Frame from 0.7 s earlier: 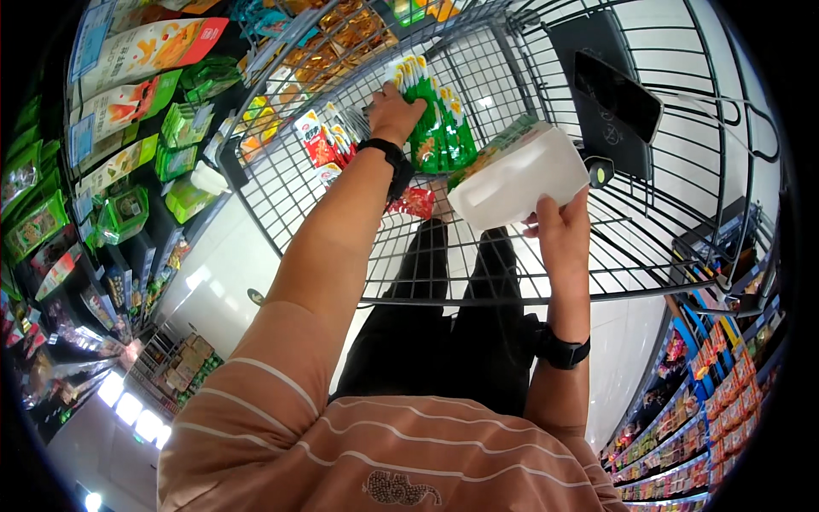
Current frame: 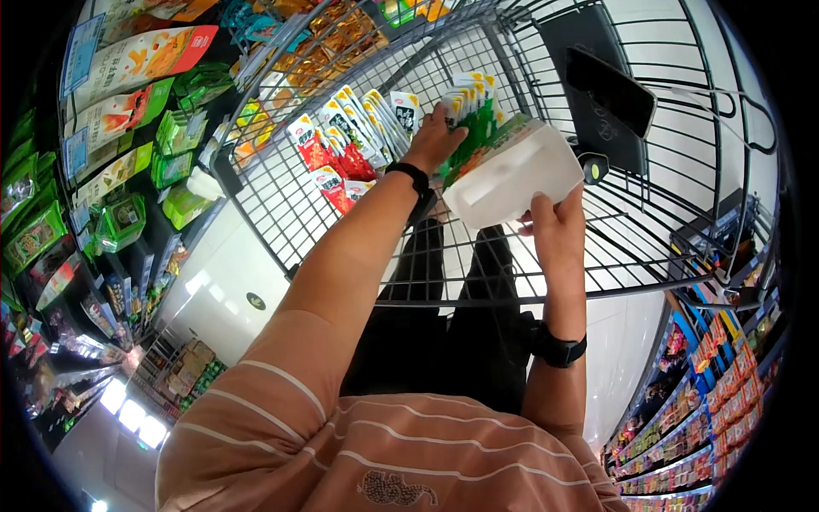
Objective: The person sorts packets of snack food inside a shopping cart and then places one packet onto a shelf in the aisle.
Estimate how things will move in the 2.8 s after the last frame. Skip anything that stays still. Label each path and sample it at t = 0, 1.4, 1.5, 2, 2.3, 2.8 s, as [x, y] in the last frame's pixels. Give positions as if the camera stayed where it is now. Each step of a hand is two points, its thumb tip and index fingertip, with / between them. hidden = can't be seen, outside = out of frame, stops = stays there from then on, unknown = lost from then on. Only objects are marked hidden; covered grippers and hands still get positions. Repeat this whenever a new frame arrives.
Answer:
white open cardboard snack box with green sides: [512, 173] [444, 88] [447, 78] [503, 66] [521, 54] [526, 54]
bunch of green snack packets: [473, 122] [481, 157] [481, 157] [481, 157] [477, 136] [479, 137]
left hand: [467, 130]/[447, 105] [426, 111]/[434, 122] [432, 103]/[440, 119] [496, 86]/[484, 98] [457, 114]/[452, 125] [448, 120]/[437, 125]
right hand: [542, 193]/[552, 175] [498, 87]/[519, 71] [482, 84]/[512, 87] [532, 86]/[532, 97] [545, 77]/[545, 87] [537, 69]/[545, 65]

